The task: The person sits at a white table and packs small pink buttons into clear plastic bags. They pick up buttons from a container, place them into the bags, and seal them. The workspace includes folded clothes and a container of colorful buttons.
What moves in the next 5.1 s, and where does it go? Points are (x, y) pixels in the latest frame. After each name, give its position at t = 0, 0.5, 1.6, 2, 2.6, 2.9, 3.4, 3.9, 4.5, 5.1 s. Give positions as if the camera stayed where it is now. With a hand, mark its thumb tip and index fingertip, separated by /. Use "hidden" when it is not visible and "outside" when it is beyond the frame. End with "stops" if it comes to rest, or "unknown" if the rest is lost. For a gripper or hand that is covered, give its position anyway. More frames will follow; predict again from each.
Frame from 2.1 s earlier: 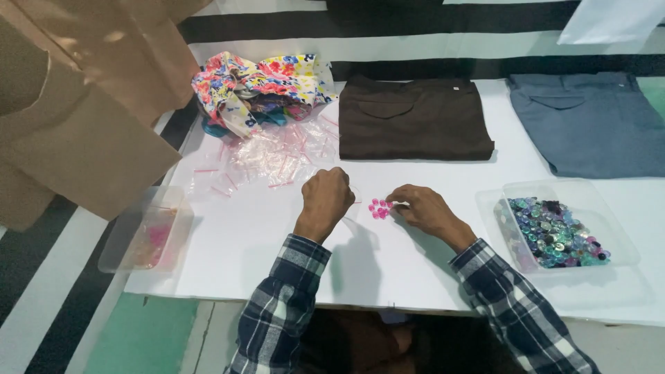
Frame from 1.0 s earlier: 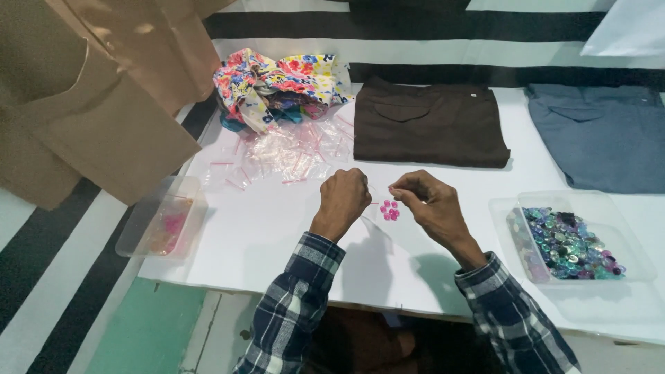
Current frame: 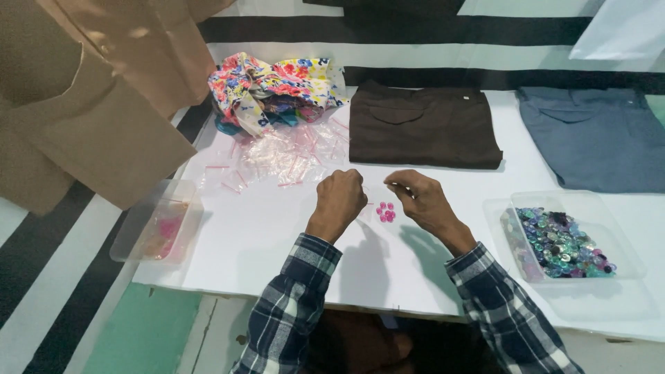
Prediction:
small pink button: hidden hidden hidden (393, 216) (392, 213) (384, 192) hidden hidden hidden hidden
left hand: (358, 192)/(355, 193) (352, 192)/(354, 192) (362, 191)/(361, 188) (349, 191)/(348, 190) (352, 194)/(352, 193) (358, 194)/(358, 194) (361, 195)/(361, 193) (342, 193)/(344, 192) (348, 195)/(351, 195) (361, 195)/(360, 192)
right hand: (392, 188)/(385, 180) (396, 210)/(389, 206) (381, 199)/(374, 187) (400, 208)/(393, 202) (396, 217)/(393, 211) (385, 196)/(384, 188) (377, 203)/(371, 196) (394, 224)/(391, 214) (391, 221)/(390, 213) (373, 201)/(369, 196)

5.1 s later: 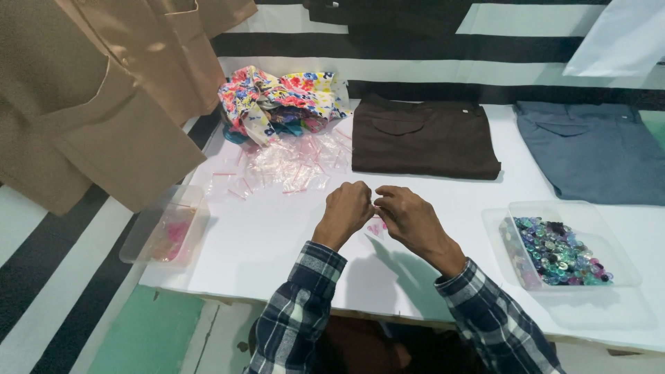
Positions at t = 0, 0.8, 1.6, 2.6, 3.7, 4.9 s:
small clear zip bag: (375, 222) (360, 221) (365, 225) (375, 228) (368, 228) (354, 225)
small pink button: hidden (385, 226) (385, 226) hidden (369, 211) hidden
left hand: (366, 204)/(366, 201) (351, 204)/(350, 207) (357, 207)/(356, 211) (366, 201)/(363, 206) (361, 208)/(357, 209) (345, 207)/(344, 209)
right hand: (379, 209)/(374, 205) (398, 222)/(392, 216) (395, 215)/(391, 208) (378, 217)/(372, 213) (375, 218)/(366, 207) (387, 221)/(380, 215)

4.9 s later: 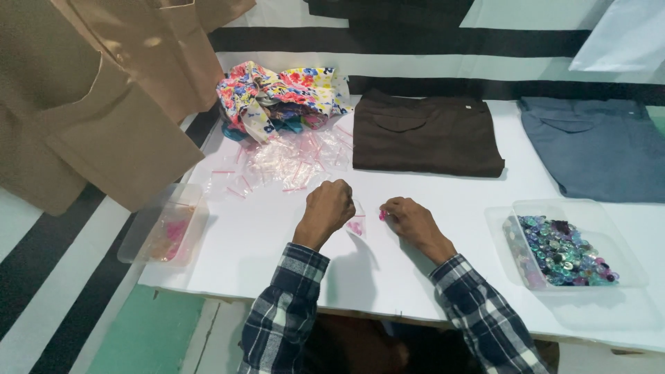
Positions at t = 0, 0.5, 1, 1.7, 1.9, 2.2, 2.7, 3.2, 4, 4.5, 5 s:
small clear zip bag: (355, 222) (361, 227) (363, 227) (366, 227) (367, 224) (361, 226) (361, 227) (365, 227) (376, 223) (382, 216) (383, 227)
left hand: (346, 204)/(346, 206) (353, 205)/(352, 212) (364, 206)/(359, 212) (365, 208)/(362, 212) (360, 202)/(355, 208) (354, 203)/(353, 209) (358, 206)/(354, 211) (359, 202)/(359, 211) (371, 204)/(377, 184) (374, 222)/(382, 193) (379, 226)/(387, 208)
right hand: (389, 218)/(382, 212) (386, 209)/(385, 200) (375, 212)/(368, 206) (377, 212)/(372, 208) (377, 207)/(369, 199) (383, 221)/(379, 210) (382, 208)/(383, 198) (375, 214)/(370, 209) (378, 211)/(383, 212) (388, 201)/(393, 188) (388, 213)/(390, 200)

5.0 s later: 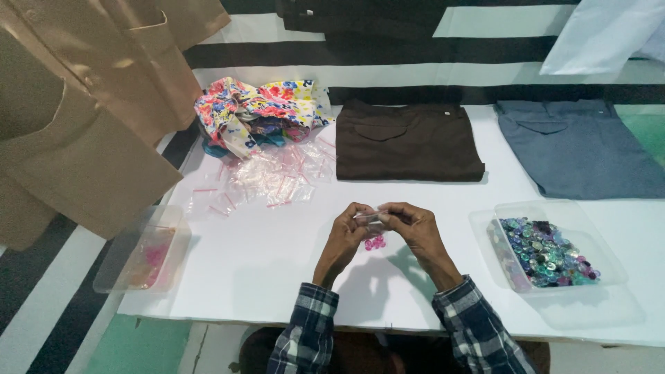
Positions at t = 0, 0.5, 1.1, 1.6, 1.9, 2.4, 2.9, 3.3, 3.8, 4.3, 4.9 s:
small clear zip bag: (373, 232) (369, 236) (371, 236) (375, 244) (372, 241) (374, 240) (358, 224) (363, 219) (371, 223) stops
left hand: (368, 231)/(375, 212) (375, 216)/(376, 213) (374, 214)/(376, 213) (373, 219)/(374, 220) (371, 215)/(374, 218) (366, 218)/(371, 219) (334, 214)/(339, 209) (362, 219)/(352, 213) (371, 223)/(361, 216) (374, 229)/(363, 218) (352, 214)/(363, 216)
right hand: (376, 217)/(378, 204) (375, 217)/(374, 213) (373, 215)/(374, 211) (373, 221)/(373, 220) (371, 218)/(372, 218) (371, 220)/(371, 218) (367, 225)/(369, 218) (374, 217)/(378, 203) (378, 225)/(380, 216) (390, 221)/(387, 214) (381, 221)/(382, 213)

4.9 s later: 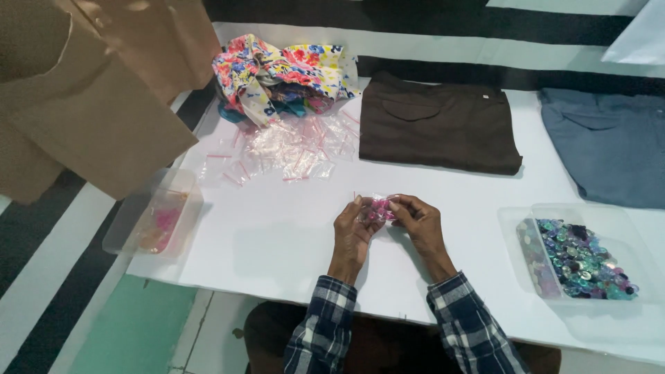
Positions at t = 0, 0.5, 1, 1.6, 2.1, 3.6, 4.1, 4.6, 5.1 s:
small clear zip bag: (377, 210) (375, 208) (373, 205) (353, 207) (246, 220) (146, 224) (171, 219) (180, 222) hidden
left hand: (359, 194)/(370, 197) (360, 195)/(369, 197) (356, 194)/(365, 197) (341, 204)/(342, 204) (255, 221)/(247, 218) (162, 243)/(168, 241) (173, 242)/(166, 222) (329, 216)/(329, 209) (561, 258)/(568, 249)
right hand: (389, 204)/(390, 196) (387, 198)/(388, 190) (387, 197)/(386, 192) (374, 202)/(376, 193) (283, 199)/(287, 187) (173, 227)/(173, 224) (173, 228)/(175, 209) (354, 168)/(355, 155) (618, 243)/(603, 230)

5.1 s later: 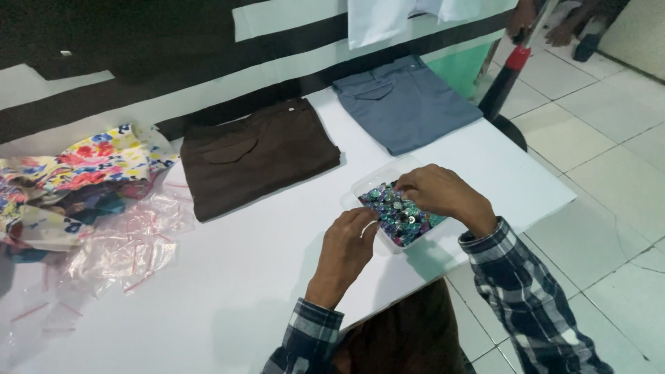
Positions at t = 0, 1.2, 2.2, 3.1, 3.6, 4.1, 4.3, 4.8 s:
left hand: (377, 224)/(379, 214) (391, 214)/(406, 195) (406, 208)/(412, 192) (396, 206)/(405, 193) (400, 209)/(404, 190) (405, 206)/(405, 193) (400, 199)/(403, 190) (396, 204)/(400, 198)
right hand: (403, 193)/(396, 186) (424, 204)/(411, 201) (426, 203)/(421, 204) (420, 201)/(410, 200) (413, 197)/(404, 190) (406, 197)/(406, 196) (418, 192)/(416, 191) (422, 196)/(415, 196)

